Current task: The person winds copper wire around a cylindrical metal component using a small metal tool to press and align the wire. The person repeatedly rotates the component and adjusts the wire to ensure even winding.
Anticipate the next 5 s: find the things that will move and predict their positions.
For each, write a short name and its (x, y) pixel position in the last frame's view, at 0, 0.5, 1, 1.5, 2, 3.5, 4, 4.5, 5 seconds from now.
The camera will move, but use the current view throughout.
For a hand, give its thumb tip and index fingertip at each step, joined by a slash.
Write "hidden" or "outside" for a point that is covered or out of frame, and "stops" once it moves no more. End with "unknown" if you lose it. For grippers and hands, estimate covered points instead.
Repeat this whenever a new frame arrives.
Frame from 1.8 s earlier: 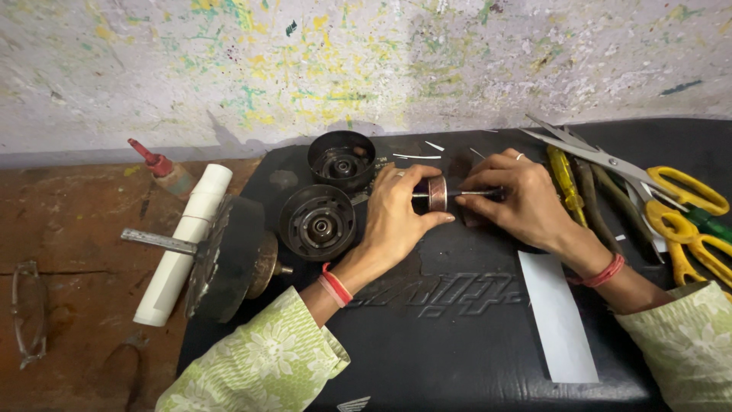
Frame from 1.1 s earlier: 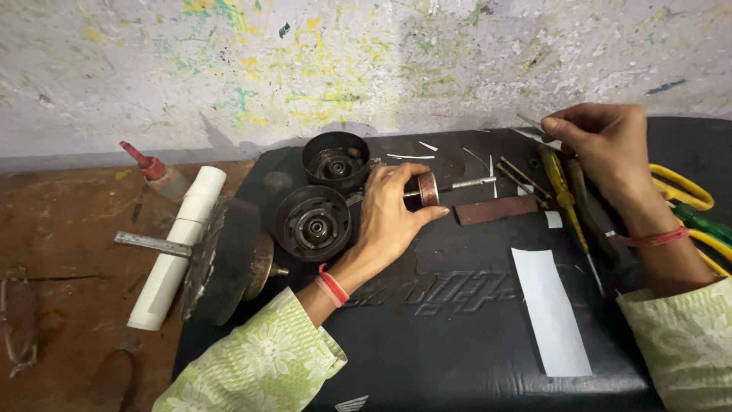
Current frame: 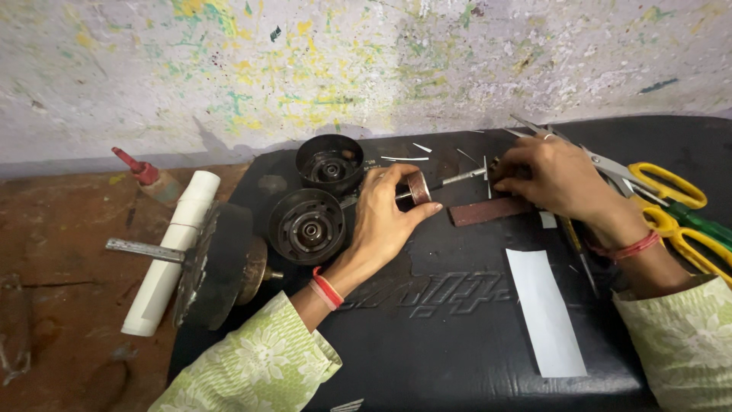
right hand: (499, 188)/(501, 172) (505, 175)/(507, 171) (490, 180)/(488, 161) (485, 177)/(481, 159) (485, 176)/(483, 165) stops

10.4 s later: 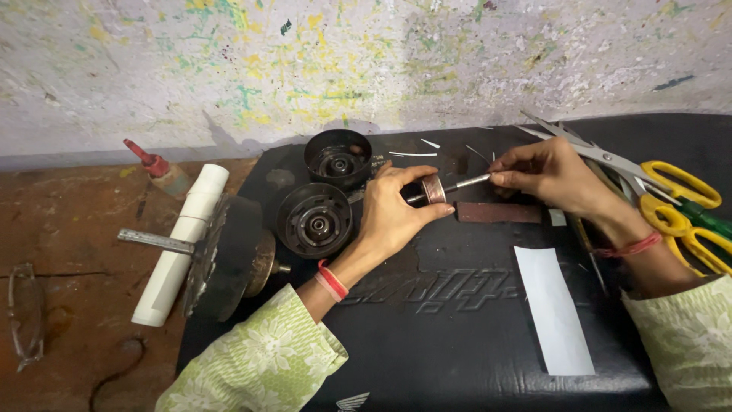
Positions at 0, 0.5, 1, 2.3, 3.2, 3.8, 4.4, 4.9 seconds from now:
right hand: (496, 181)/(490, 175) (495, 185)/(488, 177) (502, 172)/(499, 177) (498, 167)/(493, 164) (489, 165)/(487, 172) (498, 157)/(490, 161) (491, 182)/(490, 168) (485, 184)/(484, 171)

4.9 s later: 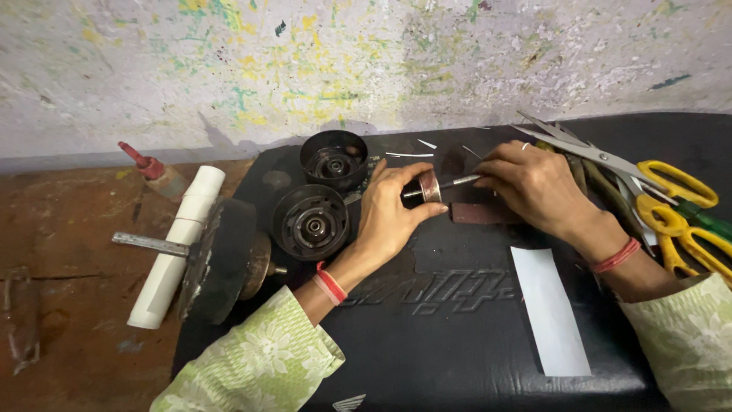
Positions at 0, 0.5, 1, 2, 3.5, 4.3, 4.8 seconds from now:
right hand: (483, 185)/(482, 171) (491, 180)/(488, 168) (488, 178)/(488, 165) (481, 187)/(482, 176) (480, 189)/(481, 174) (480, 190)/(482, 180) (475, 195)/(476, 186)

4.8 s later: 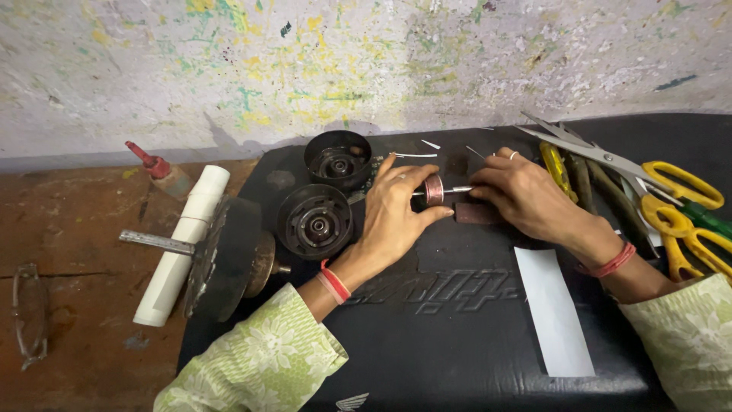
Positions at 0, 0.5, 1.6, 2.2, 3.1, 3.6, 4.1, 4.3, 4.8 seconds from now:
right hand: (477, 195)/(477, 186) (464, 204)/(460, 188) (471, 196)/(466, 184) (463, 198)/(461, 188) (463, 201)/(468, 186) (469, 193)/(470, 178) stops

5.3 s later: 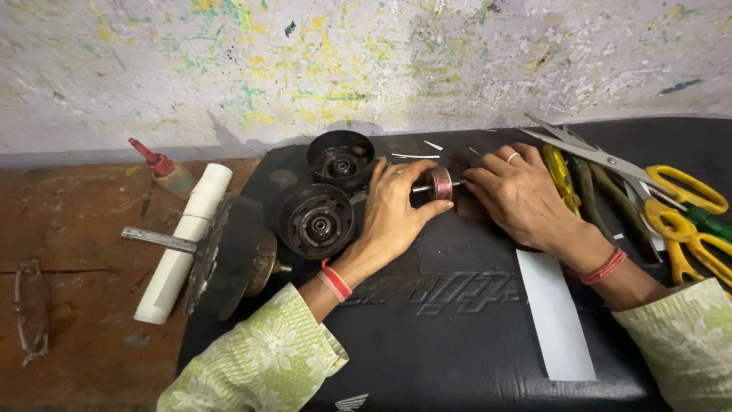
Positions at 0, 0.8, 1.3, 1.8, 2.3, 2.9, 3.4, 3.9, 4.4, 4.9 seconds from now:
right hand: (471, 189)/(469, 175) (474, 188)/(463, 173) (471, 190)/(471, 176) (474, 185)/(474, 171) (468, 188)/(472, 173) (480, 178)/(486, 152) (459, 196)/(456, 172) (450, 216)/(455, 173) (446, 211)/(450, 167) (445, 215)/(456, 163)

